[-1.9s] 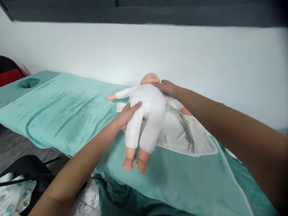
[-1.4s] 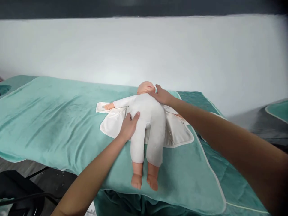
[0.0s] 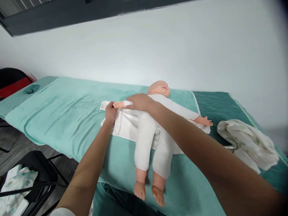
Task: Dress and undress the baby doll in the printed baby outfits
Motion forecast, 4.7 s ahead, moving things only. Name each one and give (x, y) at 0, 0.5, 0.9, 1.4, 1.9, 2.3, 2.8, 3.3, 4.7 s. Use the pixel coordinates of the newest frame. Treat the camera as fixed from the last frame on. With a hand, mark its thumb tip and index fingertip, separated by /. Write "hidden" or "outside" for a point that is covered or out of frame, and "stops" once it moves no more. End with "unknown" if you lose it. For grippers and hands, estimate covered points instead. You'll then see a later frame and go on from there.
baby doll with white cloth body: (153, 120) (153, 123) (157, 117) (155, 118) (151, 116) (146, 117) (149, 118) (148, 116) (151, 107)
printed baby jacket: (128, 123) (129, 125) (128, 125) (130, 123) (127, 125) (168, 138) (137, 123) (135, 113) (175, 133)
left hand: (117, 107)/(117, 107) (117, 103)/(117, 106) (119, 105)/(118, 104) (121, 107)/(122, 108) (129, 101)/(128, 103) (139, 95)/(137, 99) (142, 108)/(139, 110) (133, 124)/(134, 123) (178, 110)/(181, 107)
right hand: (126, 107)/(130, 105) (127, 110)/(131, 107) (125, 104)/(129, 101) (175, 107)/(176, 106) (168, 108)/(171, 103) (159, 111)/(162, 102) (161, 111)/(162, 103) (162, 112)/(162, 113) (200, 118)/(197, 113)

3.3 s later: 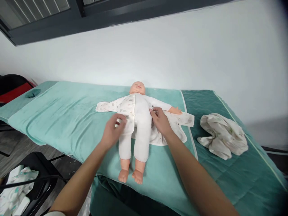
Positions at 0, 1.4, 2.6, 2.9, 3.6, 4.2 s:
baby doll with white cloth body: (140, 114) (142, 106) (139, 105) (138, 108) (135, 119) (135, 119)
printed baby jacket: (128, 111) (163, 129) hidden (156, 112) (150, 108) (139, 112)
left hand: (124, 120)/(125, 119) (166, 107)/(168, 105) (159, 109)/(161, 107) unknown
right hand: (150, 109)/(151, 111) (185, 114)/(183, 109) unknown

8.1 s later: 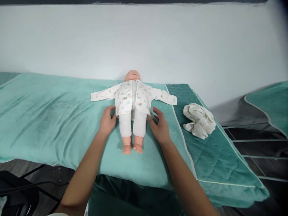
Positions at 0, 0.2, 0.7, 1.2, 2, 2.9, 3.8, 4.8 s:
printed baby jacket: (137, 98) (138, 98) (140, 98) (142, 96) (154, 104) hidden hidden hidden
printed baby pants: (199, 120) (199, 120) (199, 120) (199, 120) (199, 120) (151, 138) (143, 139) (131, 118)
left hand: (113, 116)/(115, 107) (115, 117)/(115, 110) (114, 116)/(115, 111) (119, 111)/(118, 106) (104, 110)/(98, 108) (181, 201)/(178, 148) unknown
right hand: (149, 117)/(152, 108) (149, 116)/(152, 111) (153, 119)/(152, 112) (149, 114)/(147, 108) (174, 115)/(173, 117) (189, 201)/(179, 154) unknown

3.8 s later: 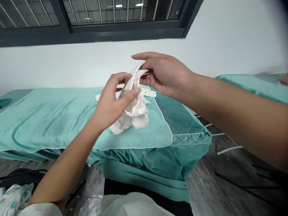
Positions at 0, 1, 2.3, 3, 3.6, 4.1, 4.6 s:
printed baby pants: (133, 103) (126, 94) (129, 109) (130, 108) (123, 104) (124, 107) (128, 116)
left hand: (137, 88)/(132, 80) (124, 70)/(125, 67) (131, 91)/(132, 90) (135, 95)/(134, 96) unknown
right hand: (137, 70)/(135, 60) (134, 75)/(132, 80) (135, 101)/(133, 102) (132, 98)/(130, 99) (132, 97)/(123, 102) (129, 91)/(126, 92) (135, 103)/(132, 103)

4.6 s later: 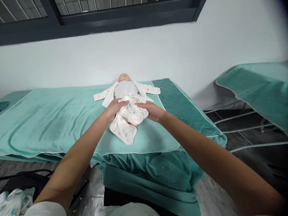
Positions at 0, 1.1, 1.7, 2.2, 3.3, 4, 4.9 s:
printed baby pants: (128, 118) (131, 129) (131, 117) (133, 117) (135, 117) (136, 117) (132, 108)
left hand: (132, 102)/(131, 102) (139, 120)/(133, 122) (137, 103)/(131, 106) (138, 104)/(134, 106) (134, 118)/(134, 107) (141, 115)/(138, 110) (128, 98)/(128, 98)
right hand: (135, 104)/(131, 103) (139, 118)/(137, 115) (138, 106)/(138, 102) (141, 103)/(141, 102) unknown

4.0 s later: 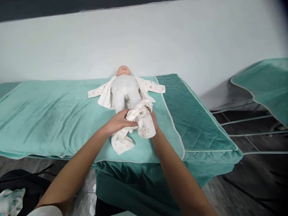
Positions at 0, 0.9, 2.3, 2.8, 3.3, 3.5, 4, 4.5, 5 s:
printed baby pants: (134, 124) (130, 112) (122, 110) (124, 112) (123, 108) (124, 109) (126, 108) stops
left hand: (139, 124)/(136, 116) (125, 100)/(125, 99) (121, 96)/(119, 96) (124, 102)/(125, 103) (119, 93)/(121, 95) (119, 93)/(121, 96) (124, 99)/(125, 97) (122, 95)/(125, 97) (126, 102)/(126, 101)
right hand: (142, 107)/(142, 107) (141, 100)/(140, 99) (127, 105)/(122, 98) (128, 94)/(129, 92) (125, 97)/(119, 91) (123, 106)/(117, 91) (121, 97)/(121, 92) (123, 102)/(123, 101) (122, 98)/(121, 96)

